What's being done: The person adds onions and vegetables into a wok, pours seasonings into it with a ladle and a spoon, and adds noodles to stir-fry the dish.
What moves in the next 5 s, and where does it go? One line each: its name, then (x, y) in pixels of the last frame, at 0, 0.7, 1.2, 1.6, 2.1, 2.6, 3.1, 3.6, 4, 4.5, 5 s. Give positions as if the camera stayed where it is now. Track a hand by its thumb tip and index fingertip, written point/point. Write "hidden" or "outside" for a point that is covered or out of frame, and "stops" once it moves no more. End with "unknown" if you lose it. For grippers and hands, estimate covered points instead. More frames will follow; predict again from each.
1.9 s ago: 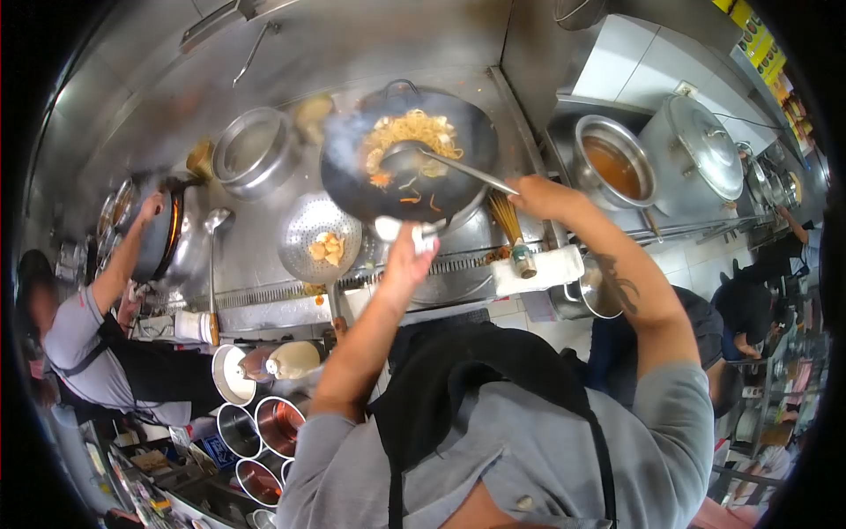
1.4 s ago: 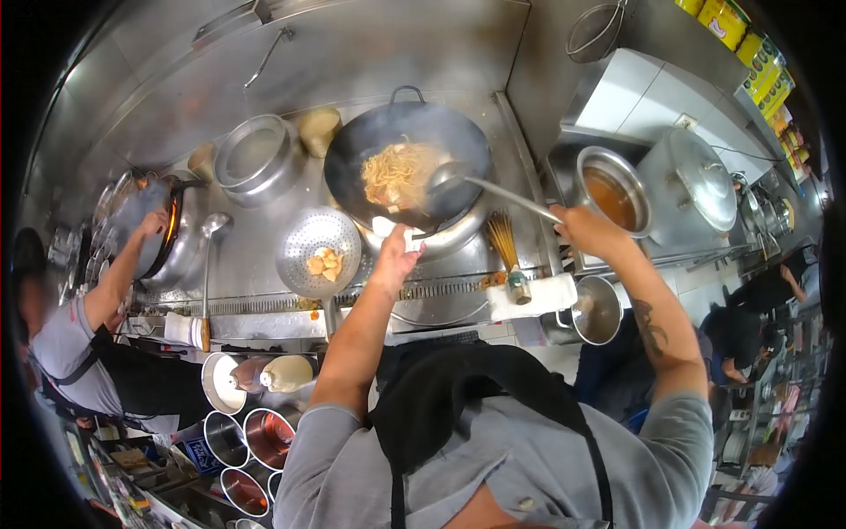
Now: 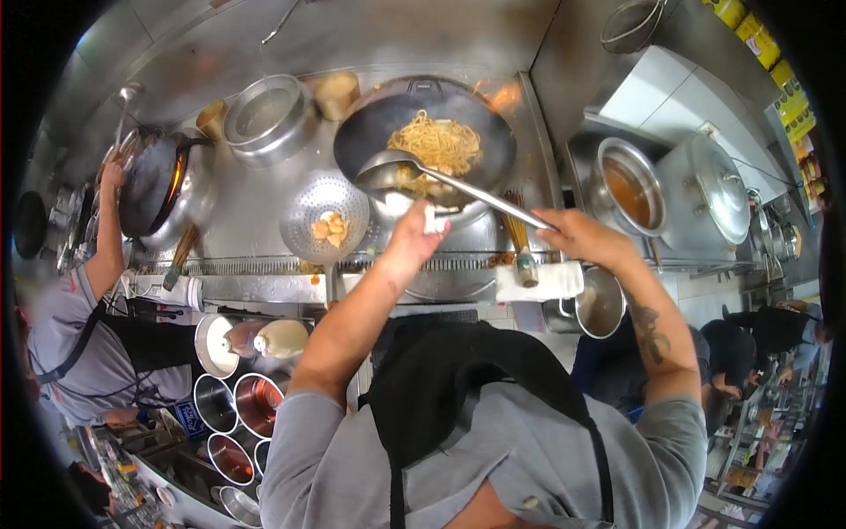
black wok: (424, 145) (431, 144) (424, 135) (420, 135) (423, 140) (434, 149) (434, 145) (434, 168) (426, 134) (424, 156) (428, 156)
long metal ladle: (463, 186) (494, 182) (481, 168) (474, 135) (465, 168) (483, 173) (485, 191) (489, 150) (499, 134) (478, 158) (478, 183)
small white cloth: (418, 212) (411, 217) (410, 200) (412, 199) (417, 209) (420, 218) (417, 216) (420, 266) (407, 200) (419, 222) (417, 222)
stir-fried noodles with vegetables: (434, 144) (425, 124) (417, 142) (412, 143) (430, 151) (443, 137) (441, 143) (434, 102) (428, 134) (428, 144) (429, 147)
left hand: (428, 201)/(432, 200) (423, 210)/(425, 210) (424, 195)/(425, 193) (424, 193)/(425, 191) (431, 198)/(433, 196) (434, 209)/(437, 210) (427, 202)/(433, 202) (434, 258)/(437, 257) (419, 194)/(419, 194) (432, 207)/(436, 207) (429, 209)/(434, 208)
right hand: (544, 240)/(538, 217) (561, 224)/(557, 210) (495, 210)/(495, 208) (479, 159)/(481, 163) (529, 213)/(523, 190) (540, 215)/(537, 202) (552, 232)/(543, 209) (545, 195)/(543, 178) (555, 171)/(555, 162) (529, 193)/(529, 183) (553, 225)/(546, 206)

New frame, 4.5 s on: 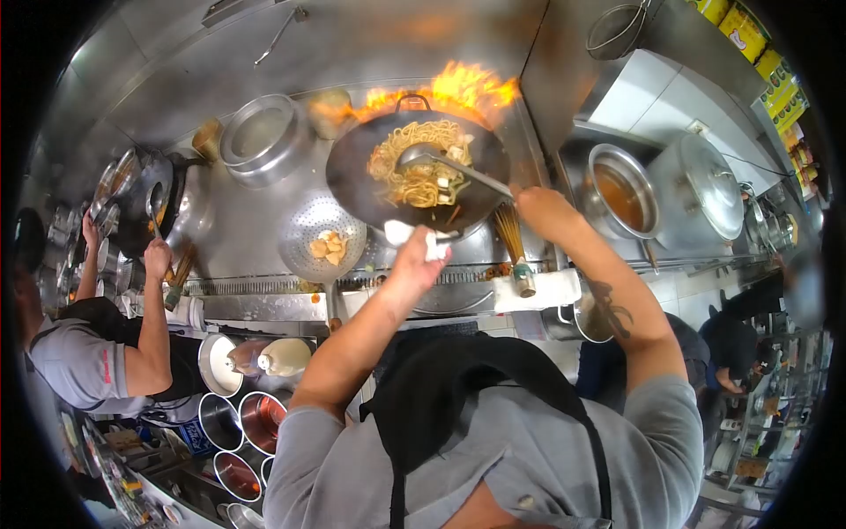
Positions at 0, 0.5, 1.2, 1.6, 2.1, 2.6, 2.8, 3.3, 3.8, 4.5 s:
black wok: (418, 173) (422, 173) (429, 168) (426, 164) (421, 158) (413, 150) (409, 150) (412, 150) (426, 164) (428, 165)
long metal ladle: (471, 173) (471, 198) (479, 202) (476, 196) (494, 192) (471, 173) (469, 146) (430, 166) (473, 200) (486, 199)
small white cloth: (415, 238) (413, 238) (413, 239) (413, 229) (402, 225) (407, 216) (406, 216) (406, 216) (415, 233) (414, 235)
stir-fried noodles with vegetables: (422, 161) (423, 165) (428, 172) (423, 167) (420, 161) (409, 157) (404, 160) (406, 159) (439, 166) (434, 171)
left hand: (428, 223)/(432, 223) (425, 225)/(430, 224) (427, 226)/(429, 227) (421, 216)/(426, 216) (413, 216)/(415, 216) (418, 208)/(419, 206) (419, 207)/(418, 206) (418, 209)/(418, 209) (432, 223)/(434, 221) (427, 222)/(427, 223)
right hand: (521, 205)/(522, 195) (546, 235)/(539, 217) (548, 242)/(543, 225) (536, 231)/(531, 215) (558, 226)/(557, 212) (486, 207)/(486, 206) (482, 180)/(482, 183) (474, 200)/(468, 186) (550, 230)/(539, 212) (554, 233)/(549, 219)

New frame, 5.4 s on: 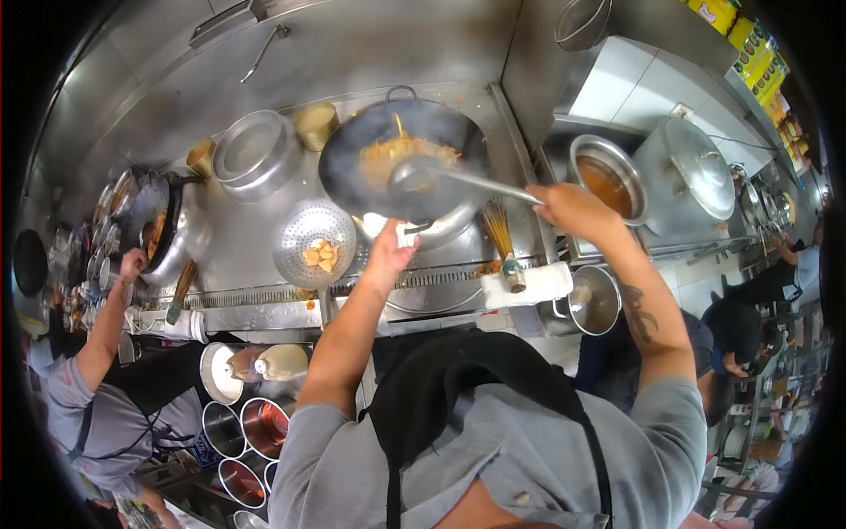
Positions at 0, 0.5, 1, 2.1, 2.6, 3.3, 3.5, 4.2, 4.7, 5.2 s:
black wok: (403, 163) (398, 157) (394, 156) (408, 193) (406, 165) (404, 161) (401, 156) (398, 154) (399, 160) (406, 169)
long metal ladle: (473, 181) (468, 167) (431, 153) (461, 171) (455, 200) (470, 178) (490, 177) (449, 142) (443, 182) (460, 196)
small white cloth: (390, 229) (392, 220) (393, 219) (407, 286) (394, 230) (392, 233) (394, 222) (395, 221) (397, 224) (399, 235)
stir-fried noodles with vegetables: (403, 159) (400, 158) (389, 162) (406, 136) (403, 166) (401, 152) (395, 158) (387, 161) (398, 171) (408, 165)
left hand: (399, 221)/(401, 221) (403, 211)/(403, 210) (403, 208)/(404, 209) (418, 277)/(420, 278) (402, 218)/(405, 219) (402, 222)/(404, 223) (404, 213)/(405, 213) (406, 209)/(407, 211) (409, 215)/(410, 216) (411, 224)/(413, 224)
right hand: (541, 211)/(534, 192) (483, 203)/(487, 197) (443, 179)/(448, 174) (516, 212)/(515, 196) (525, 235)/(520, 223) (537, 209)/(533, 195) (547, 208)/(545, 194) (462, 175)/(466, 173) (505, 215)/(498, 196) (528, 227)/(519, 213)

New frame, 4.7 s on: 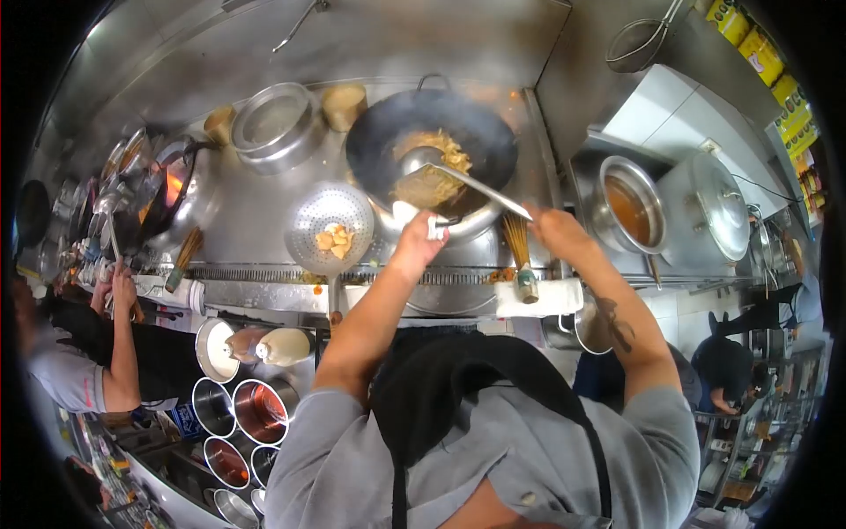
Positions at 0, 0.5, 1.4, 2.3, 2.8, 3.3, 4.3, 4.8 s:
black wok: (431, 155) (440, 166) (439, 178) (440, 161) (435, 153) (430, 150) (436, 161) (443, 190)
long metal ladle: (476, 185) (493, 203) (495, 175) (493, 188) (527, 192) (481, 176) (482, 200) (504, 179)
small white cloth: (420, 220) (424, 233) (424, 272) (421, 230) (416, 219) (419, 217) (422, 226) (428, 289)
stir-fried noodles with vegetables: (431, 167) (443, 162) (435, 136) (435, 163) (437, 152) (419, 154) (445, 175) (440, 124)
left hand: (434, 212)/(435, 213) (438, 224)/(440, 223) (436, 265)/(438, 266) (432, 219)/(434, 218) (428, 212)/(429, 212) (431, 208)/(430, 209) (435, 215)/(438, 215) (444, 279)/(446, 279)
right hand: (534, 228)/(529, 207) (557, 244)/(549, 228) (546, 225)/(544, 209) (551, 224)/(545, 211) (585, 228)/(579, 210) (494, 206)/(492, 202) (555, 252)/(547, 227) (559, 230)/(557, 211)

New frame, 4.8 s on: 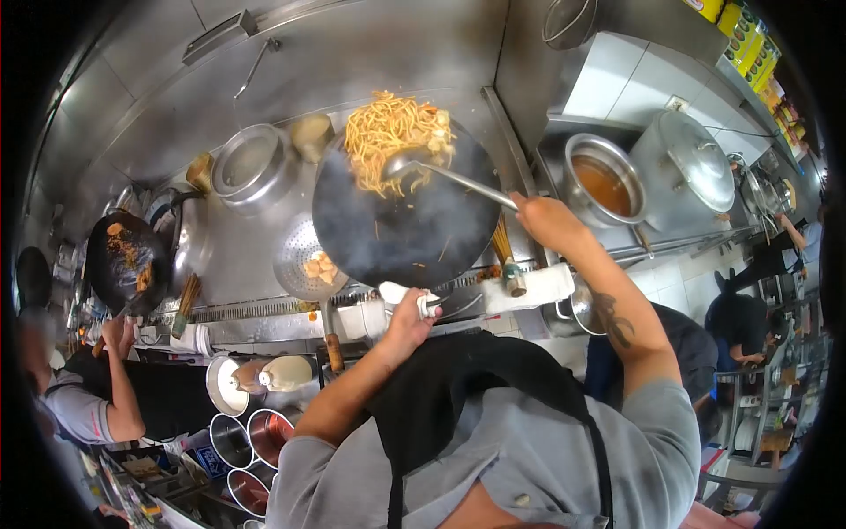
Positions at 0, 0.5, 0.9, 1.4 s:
black wok: (406, 201) (393, 167) stops
long metal ladle: (460, 179) (481, 190) (475, 204) (462, 193)
small white cloth: (410, 298) (384, 237) (358, 304) (364, 309)
stir-fried noodles with vegetables: (397, 139) (384, 175) stops
left hand: (423, 286)/(425, 285) (384, 218)/(394, 222) (365, 316)/(347, 308) (361, 321)/(329, 299)
right hand: (523, 217)/(518, 199) (538, 231)/(535, 214) (510, 261)/(512, 242) (501, 258)/(505, 238)

